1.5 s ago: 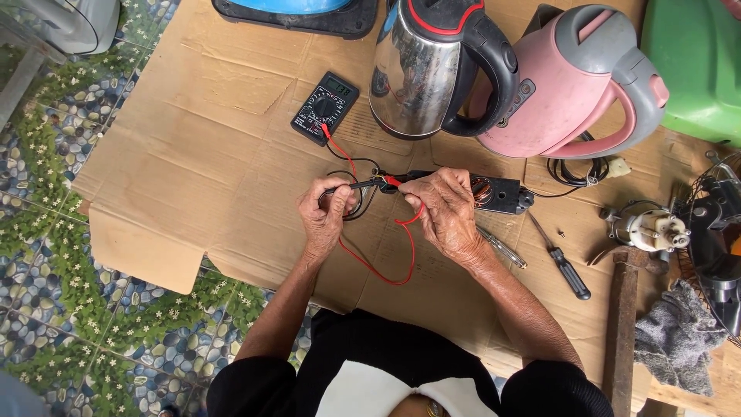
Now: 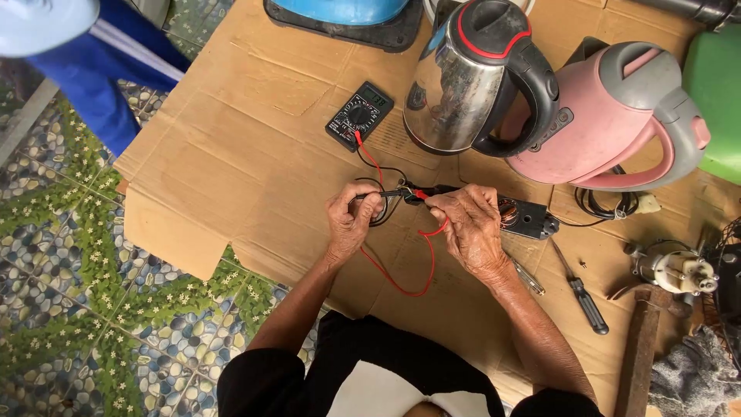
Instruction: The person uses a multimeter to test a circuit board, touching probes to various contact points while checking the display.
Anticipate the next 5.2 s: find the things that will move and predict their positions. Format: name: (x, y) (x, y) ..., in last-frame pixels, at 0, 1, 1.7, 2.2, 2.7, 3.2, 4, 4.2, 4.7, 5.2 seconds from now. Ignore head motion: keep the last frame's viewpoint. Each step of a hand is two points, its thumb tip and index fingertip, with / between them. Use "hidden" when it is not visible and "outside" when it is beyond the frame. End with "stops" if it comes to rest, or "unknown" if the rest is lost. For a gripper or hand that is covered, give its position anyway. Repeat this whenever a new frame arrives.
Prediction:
red multimeter probe: (424, 197) (447, 192) (433, 191) (432, 192) (433, 192) (431, 193) (431, 193) (434, 189) (454, 176) (438, 191)
left hand: (378, 192)/(379, 190) (384, 195)/(385, 194) (388, 201)/(389, 198) stops
right hand: (433, 208)/(424, 200) (454, 199)/(450, 193) (438, 196)/(436, 192) (435, 195)/(434, 194) (435, 198)/(434, 195) (434, 200)/(432, 195) (438, 197)/(434, 196) (440, 200)/(435, 202) (443, 195)/(447, 192) (447, 197)/(439, 191)

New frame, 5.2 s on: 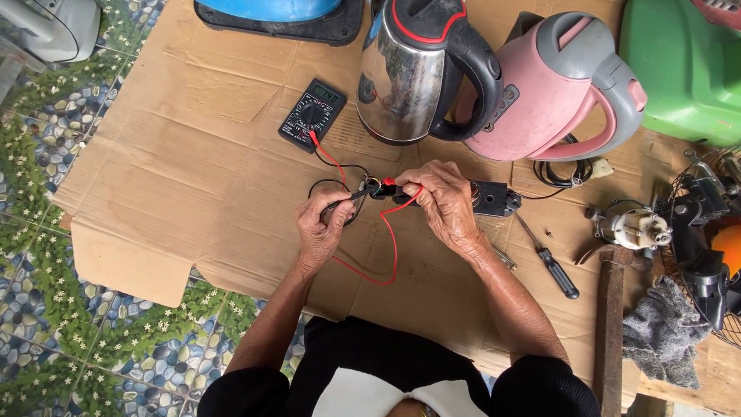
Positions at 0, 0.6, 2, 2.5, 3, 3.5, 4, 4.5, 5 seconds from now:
black multimeter probe: (348, 199) (349, 199) (352, 198) (350, 200) (343, 202) (337, 200) stops
left hand: (352, 199)/(352, 196) (353, 200)/(353, 197) (351, 199)/(353, 197) (349, 199)/(350, 197) (339, 198)/(340, 201) (328, 197)/(328, 202) (325, 194)/(324, 198) (325, 191)/(326, 197) (330, 193)/(331, 198)
right hand: (403, 187)/(395, 182) (401, 187)/(397, 184) (424, 164)/(413, 173) (415, 170)/(408, 181) (418, 170)/(409, 180) (416, 170)/(407, 181) (414, 171)/(407, 182) (418, 166)/(408, 172) (414, 169)/(404, 176)

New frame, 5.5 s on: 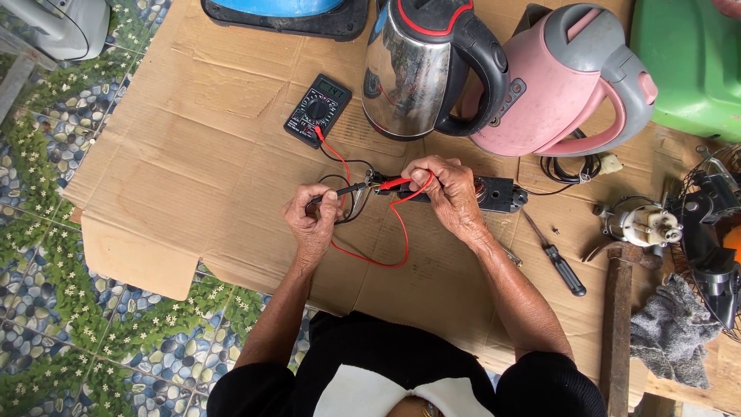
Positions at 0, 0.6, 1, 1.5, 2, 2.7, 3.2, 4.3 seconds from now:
black multimeter probe: (338, 192) (334, 189) (325, 197) (338, 208) (343, 205) (346, 202) (349, 195) (357, 164)
red multimeter probe: (397, 183) (390, 193) (389, 193) (388, 195) (389, 197) (389, 194) (395, 193) (401, 192)
left hand: (333, 190)/(333, 195) (326, 188)/(326, 191) (313, 197)/(313, 201) (334, 205)/(335, 207) (337, 204)/(338, 205) (337, 202)/(339, 201) (340, 198)/(340, 196) (351, 165)/(361, 159)
right hand: (411, 169)/(403, 178) (394, 192)/(391, 192) (397, 193)/(394, 192) (397, 196)/(392, 195) (397, 196)/(392, 195) (396, 195)/(390, 193) (395, 203)/(394, 198) (399, 199)/(395, 191)

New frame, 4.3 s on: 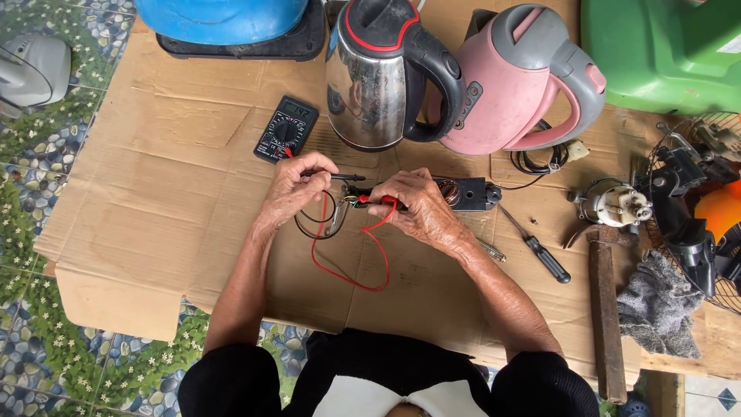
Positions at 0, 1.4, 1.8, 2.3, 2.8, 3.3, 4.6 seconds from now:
black multimeter probe: (332, 176) (305, 188) (309, 185) (310, 188) (313, 193) stops
left hand: (326, 178)/(335, 170) (302, 189)/(306, 183) (305, 183)/(308, 177) (306, 187)/(309, 180) stops

